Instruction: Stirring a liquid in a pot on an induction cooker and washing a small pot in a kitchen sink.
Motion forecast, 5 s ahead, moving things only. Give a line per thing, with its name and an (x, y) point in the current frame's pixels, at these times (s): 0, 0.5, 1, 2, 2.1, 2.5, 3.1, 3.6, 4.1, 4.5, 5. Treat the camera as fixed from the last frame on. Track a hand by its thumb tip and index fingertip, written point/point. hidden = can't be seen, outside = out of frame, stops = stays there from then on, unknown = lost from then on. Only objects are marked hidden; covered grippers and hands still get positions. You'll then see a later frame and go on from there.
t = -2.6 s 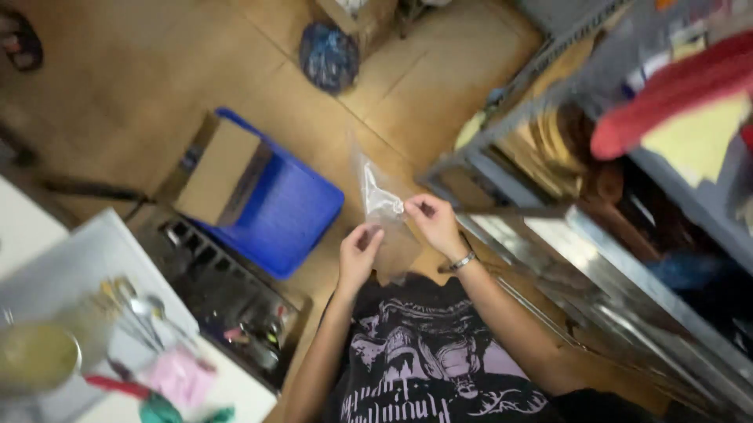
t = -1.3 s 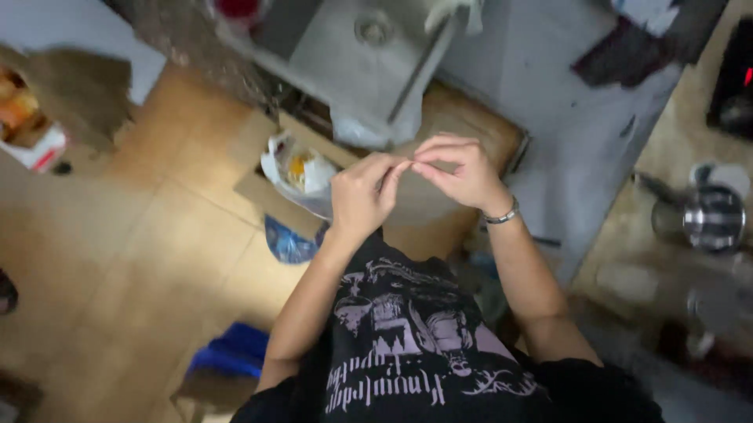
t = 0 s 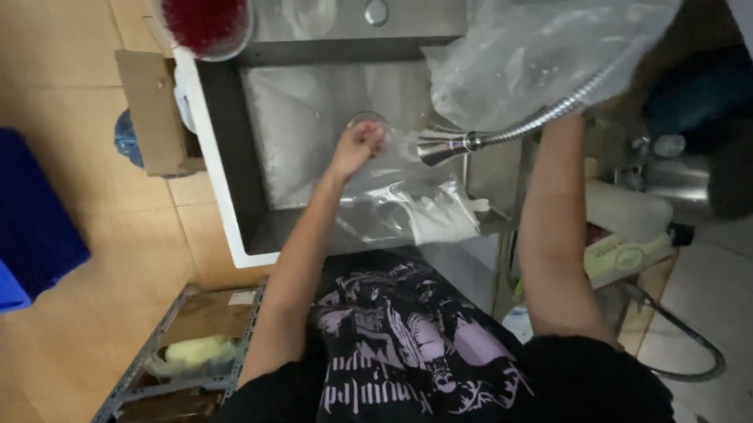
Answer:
clear plastic bag: (394, 200) (387, 202) (356, 193) (386, 187) (386, 181) (389, 183) (391, 179) (389, 179) (372, 145) (347, 145) (376, 109)
left hand: (381, 132)/(384, 135) (388, 140)/(391, 146) (365, 126)/(367, 132) (384, 152)/(382, 158) (384, 146)/(381, 155) (378, 149)/(385, 147) (379, 146)/(380, 148) (371, 142)/(375, 146) (374, 140)/(375, 145) (321, 112)/(329, 119) (309, 119)/(294, 106)
right hand: (579, 54)/(556, 30) (399, 154)/(400, 139) (386, 126)/(384, 135) (430, 115)/(425, 134) (434, 113)/(427, 132) (435, 110)/(429, 129) (430, 103)/(423, 120) (424, 103)/(419, 122) (411, 103)/(410, 119) (399, 145)/(394, 145) (418, 117)/(407, 113)

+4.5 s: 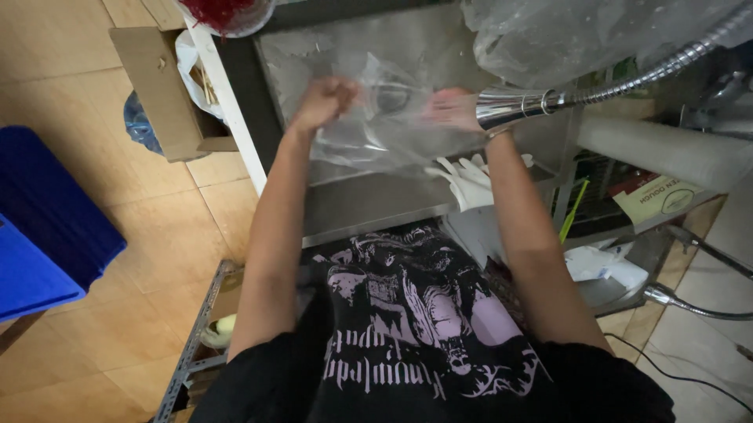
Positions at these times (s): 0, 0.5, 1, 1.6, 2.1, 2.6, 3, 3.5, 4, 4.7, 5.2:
clear plastic bag: (379, 118) (407, 74) (409, 72) (406, 80) (396, 81) (396, 88) (403, 87) (406, 82) (413, 81) (443, 102) (390, 92)
left hand: (350, 86)/(359, 92) (336, 93)/(318, 80) (439, 111)/(399, 93) (378, 100)/(378, 104) (376, 99)/(372, 100) (374, 97)/(363, 97) (414, 103)/(351, 71) (423, 109)/(354, 68) (427, 111)/(361, 71) (427, 106)/(429, 108) (354, 73)/(356, 79)
right hand: (433, 111)/(426, 112) (455, 80)/(441, 76) (440, 96)/(439, 88) (450, 94)/(448, 88) (431, 101)/(439, 84) (424, 112)/(436, 96) (434, 98)/(433, 92) (442, 98)/(435, 93) (445, 98)/(437, 90) (514, 90)/(508, 81) (427, 113)/(421, 107)

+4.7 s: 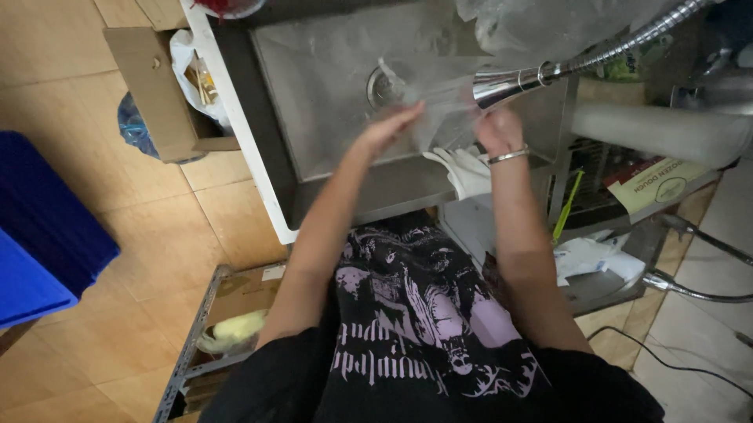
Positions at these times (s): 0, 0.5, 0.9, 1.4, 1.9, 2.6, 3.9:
clear plastic bag: (429, 100) (377, 91) (382, 82) (383, 78) (382, 77) (386, 88) (370, 137)
left hand: (414, 104)/(416, 106) (341, 73)/(343, 79) (366, 77)/(374, 78) (352, 63)/(360, 77) (356, 62)/(367, 75) (360, 70)/(367, 79) (420, 118)/(419, 113)
right hand: (498, 87)/(491, 78) (413, 110)/(407, 105) (419, 97)/(418, 94) (419, 107)/(423, 104) (430, 103)/(430, 99) (431, 104)/(432, 99) (434, 118)/(431, 79)

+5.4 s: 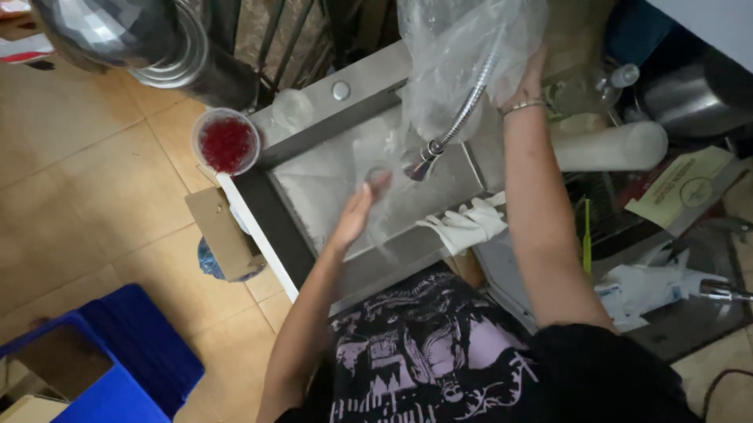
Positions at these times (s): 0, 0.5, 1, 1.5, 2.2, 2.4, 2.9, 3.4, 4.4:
clear plastic bag: (382, 200) (344, 200) (368, 222) (403, 243) (660, 239) (732, 175) outside outside outside
left hand: (370, 185)/(385, 174) (322, 196)/(342, 181) (369, 221)/(377, 217) (409, 238)/(412, 237) (679, 237)/(676, 231) outside outside outside (749, 176)/(737, 189)
right hand: (534, 24)/(502, 9) (545, 71)/(549, 64) (378, 222)/(383, 210) (459, 221)/(462, 220) (540, 360)/(537, 363) (537, 386)/(534, 378) (561, 408)/(552, 404) outside outside

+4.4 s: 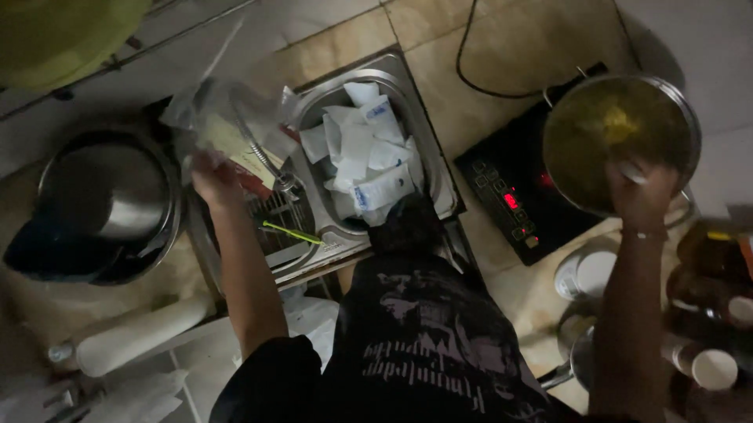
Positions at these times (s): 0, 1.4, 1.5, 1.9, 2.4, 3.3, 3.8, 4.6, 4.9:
clear plastic bag: (229, 112) (245, 131) (232, 134) (263, 119) (254, 144) (257, 122) stops
white stirring spatula: (624, 162) (620, 207) (606, 193) (625, 151) (610, 191) (621, 202) (611, 175) (629, 155) (640, 206)
left hand: (191, 155)/(207, 159) (225, 177)/(227, 170) (224, 180)/(226, 175) (239, 163)/(235, 154) (216, 169)/(222, 160) (235, 133)/(196, 119) (236, 140)/(196, 115) (400, 203)/(393, 183) (407, 240)/(402, 208)
right hand: (616, 168)/(622, 162) (625, 219)/(626, 208) (610, 207)/(611, 193) (618, 163)/(629, 154) (607, 207)/(611, 193) (632, 211)/(634, 212) (613, 191)/(617, 177) (621, 177)/(632, 160) (636, 219)/(641, 208)

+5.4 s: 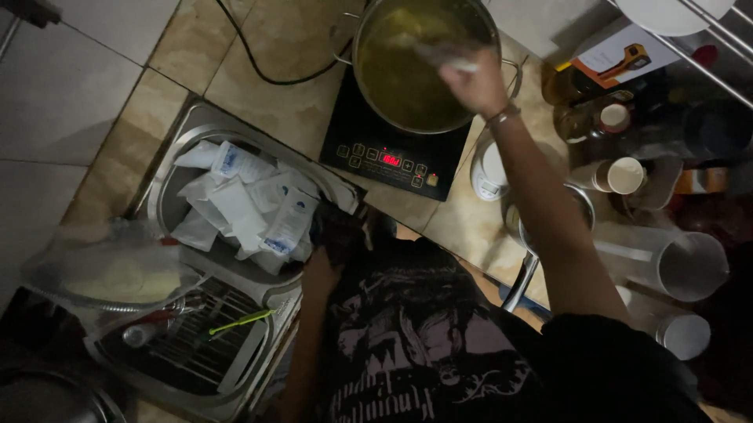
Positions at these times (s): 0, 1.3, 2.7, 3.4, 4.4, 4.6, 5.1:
white stirring spatula: (438, 55) (497, 91) (438, 77) (454, 87) (469, 106) (461, 77) (464, 108)
left hand: (342, 265)/(318, 243) (337, 262)/(318, 250) (332, 255)/(311, 241) stops
right hand: (444, 70)/(447, 62) (492, 104)/(495, 92) (453, 110)/(442, 90) (458, 113)/(458, 98) (472, 123)/(471, 117) (464, 104)/(464, 89) (465, 126)/(462, 119)

